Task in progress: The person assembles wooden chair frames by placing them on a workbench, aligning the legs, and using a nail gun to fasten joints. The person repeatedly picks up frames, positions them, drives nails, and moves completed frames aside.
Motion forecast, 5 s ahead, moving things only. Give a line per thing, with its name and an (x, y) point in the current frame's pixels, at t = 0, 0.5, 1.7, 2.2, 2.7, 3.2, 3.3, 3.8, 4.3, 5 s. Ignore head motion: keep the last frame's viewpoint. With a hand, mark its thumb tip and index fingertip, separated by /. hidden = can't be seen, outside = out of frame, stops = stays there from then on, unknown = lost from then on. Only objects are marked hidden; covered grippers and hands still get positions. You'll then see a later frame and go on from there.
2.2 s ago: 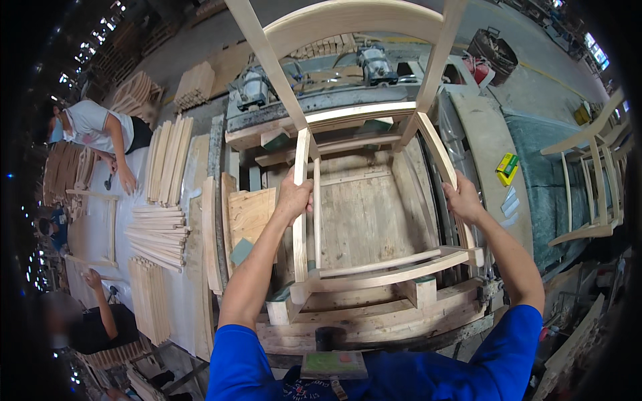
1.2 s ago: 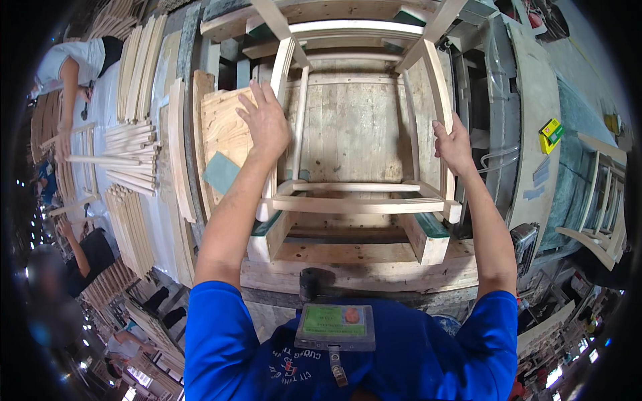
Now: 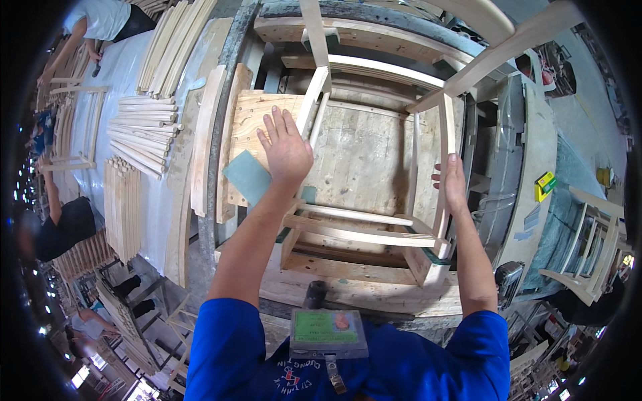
right hand: (453, 153)/(450, 151) (486, 256)/(498, 244) (444, 160)/(449, 154) (441, 172)/(449, 156) (504, 283)/(506, 285) (510, 284)/(510, 288) (514, 283)/(515, 284) (446, 198)/(438, 196) (460, 218)/(459, 213) (489, 297)/(501, 289)

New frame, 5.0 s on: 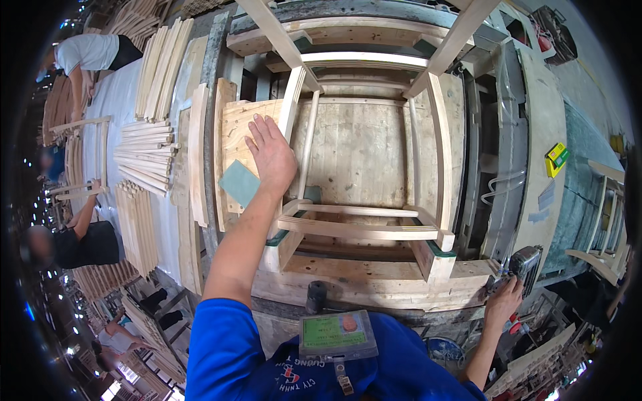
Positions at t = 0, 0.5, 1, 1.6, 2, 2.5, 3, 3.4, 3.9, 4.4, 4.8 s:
wooden chair frame: (365, 105) (362, 107) (366, 100) (364, 100) (377, 91) (357, 96) (360, 123) stops
black rubber mallet: (326, 300) (345, 306) (361, 309) (430, 355) (424, 341) (381, 317) (399, 309) (361, 307) (325, 300) stops
pneumatic nail gun: (525, 267) (525, 267) (525, 267) (525, 267) (525, 267) (525, 267) (525, 265) (572, 259) (454, 212) (442, 206) (441, 209)
left hand: (282, 148)/(265, 118) (281, 148)/(264, 119) (303, 148)/(278, 121) (366, 206)/(354, 201) (368, 206)/(356, 197) (357, 209)/(349, 202) (382, 310)/(379, 301) (332, 298)/(328, 291) (474, 239)/(480, 240) (456, 216)/(475, 219) (458, 220)/(479, 224)
right hand: (506, 285)/(518, 275) (380, 316)/(379, 303) (387, 325)/(386, 319) (509, 336)/(500, 321) (450, 341)/(453, 339) (442, 304)/(448, 295) (525, 271)/(540, 258) (573, 265)/(568, 270) (445, 212)/(452, 221) (423, 181)/(430, 202) (423, 186)/(429, 206)

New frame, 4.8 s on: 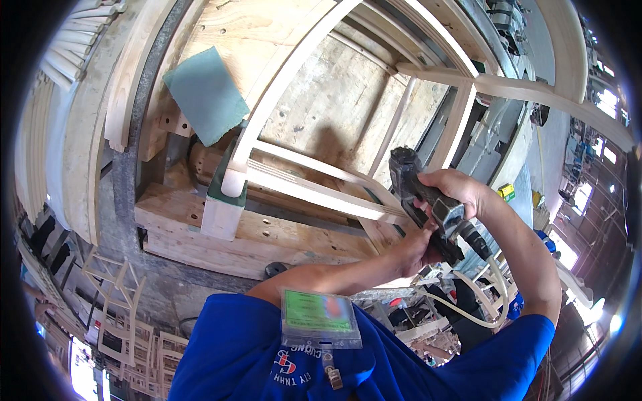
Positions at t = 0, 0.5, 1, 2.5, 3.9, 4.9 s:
wooden chair frame: (381, 85) (381, 85) (381, 85) (381, 85) (381, 85) (393, 44)
pneumatic nail gun: (424, 200) (431, 152) (456, 96) (410, 30) (341, 165) (316, 64)
left hand: (436, 217)/(449, 226) (405, 122)/(417, 134) (418, 60)/(420, 72) (349, 31)/(374, 35) (331, 169)/(334, 179) (332, 17)/(316, 3)
right hand: (422, 174)/(417, 194) (427, 168)/(431, 142) (431, 107)/(443, 80) (412, 71)/(387, 40) (366, 142)/(349, 147) (314, 48)/(305, 56)

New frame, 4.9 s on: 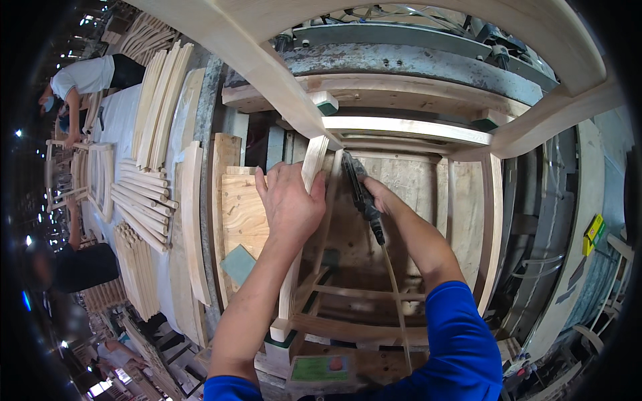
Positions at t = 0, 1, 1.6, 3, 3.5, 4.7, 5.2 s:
wooden chair frame: (396, 160) (414, 164) (386, 185) (378, 192) (373, 202) (432, 171) (426, 168)
pneumatic nail gun: (361, 192) (428, 197) (381, 231) (356, 260) (424, 249) (569, 347) (544, 350)
left hand: (320, 176)/(302, 167) (321, 175)/(306, 168) (325, 172)/(309, 163) (329, 174)/(311, 163) (323, 173)/(312, 167) (310, 220)/(283, 176) (288, 244)/(272, 204)
right hand: (354, 176)/(349, 188) (436, 178)/(423, 189) (384, 214)/(399, 215) (343, 246)/(355, 230) (417, 254)/(417, 251) (561, 363)/(575, 355) (539, 352)/(547, 347)

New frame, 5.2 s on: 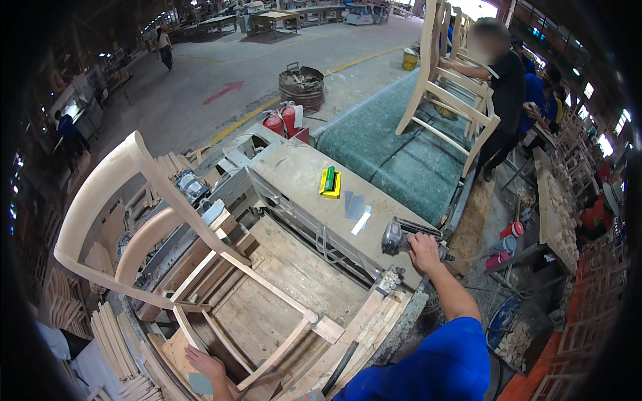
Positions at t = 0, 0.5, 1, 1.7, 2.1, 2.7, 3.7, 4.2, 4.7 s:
wooden chair frame: (206, 286) (211, 284) (206, 290) (193, 250) (192, 260) hidden hidden hidden hidden
left hand: (208, 358)/(185, 343) (214, 355)/(190, 341) (211, 354)/(194, 343) (190, 344)/(174, 326) (175, 366)/(151, 343) outside unknown
right hand: (412, 246)/(410, 238) (396, 249)/(397, 236) (276, 293)/(280, 285) (279, 267)/(278, 258) (307, 265)/(306, 248) (583, 354)/(591, 301) unknown

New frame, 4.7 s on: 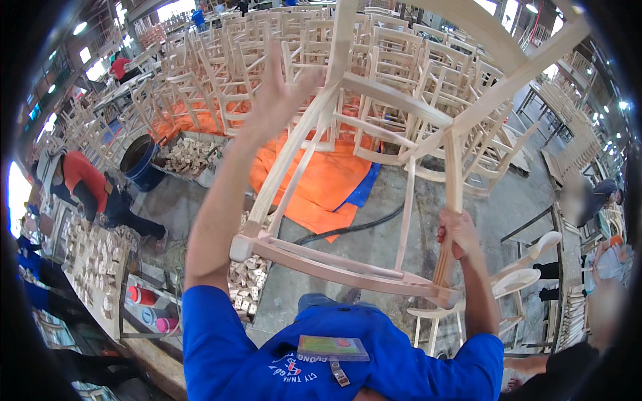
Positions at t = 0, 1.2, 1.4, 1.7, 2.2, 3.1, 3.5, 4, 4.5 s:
wooden chair frame: (381, 135) (343, 94) (359, 107) (341, 106) (359, 111) hidden hidden hidden hidden
wooden chair frame: (471, 316) (471, 316) (471, 316) (471, 316) (471, 316) (494, 316) (484, 348) outside outside
left hand: (314, 71)/(277, 49) (312, 72)/(311, 74) (310, 72)/(308, 76) (312, 66)/(309, 69) (377, 127)/(374, 130) (520, 271)/(514, 294) (532, 322)/(519, 339) unknown
right hand: (440, 213)/(442, 215) (377, 98)/(381, 95) (363, 102)/(370, 100) (356, 110)/(361, 110) (386, 301)/(380, 306) (303, 326)/(303, 325) (335, 321)/(335, 319) (309, 381)/(304, 377) outside

